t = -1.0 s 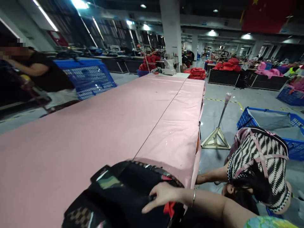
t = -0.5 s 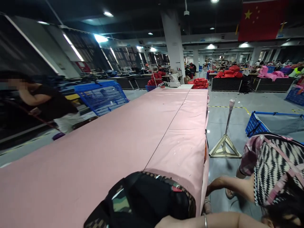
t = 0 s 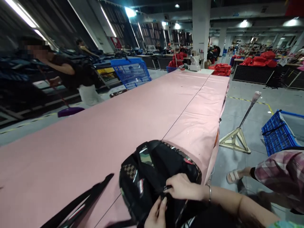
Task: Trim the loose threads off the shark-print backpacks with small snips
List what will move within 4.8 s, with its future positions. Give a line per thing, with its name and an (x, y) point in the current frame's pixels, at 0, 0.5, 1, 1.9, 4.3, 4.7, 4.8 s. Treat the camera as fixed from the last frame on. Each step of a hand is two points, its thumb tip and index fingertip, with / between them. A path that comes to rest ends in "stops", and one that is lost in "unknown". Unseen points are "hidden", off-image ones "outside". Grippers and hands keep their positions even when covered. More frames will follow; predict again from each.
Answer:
black checkered and camouflage backpack: (159, 173) (157, 178) (153, 183) (152, 181) (164, 174) (166, 173) (163, 174)
small red-handled snips: (166, 189) (168, 185) (167, 183) (169, 182) hidden hidden (181, 148)
right hand: (166, 191)/(168, 190) (166, 185)/(166, 189) (169, 183)/(166, 182) (169, 183)/(167, 182) unknown

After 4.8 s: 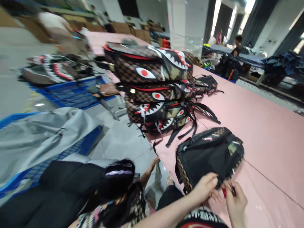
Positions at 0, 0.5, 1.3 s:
black checkered and camouflage backpack: (209, 158) (214, 154) (213, 153)
small red-handled snips: (232, 189) (237, 194) (233, 192)
left hand: (218, 181)/(219, 181) (218, 173)/(219, 174) (220, 177)/(221, 179)
right hand: (225, 186)/(225, 187) (236, 195)/(234, 187) (228, 191)/(228, 184)

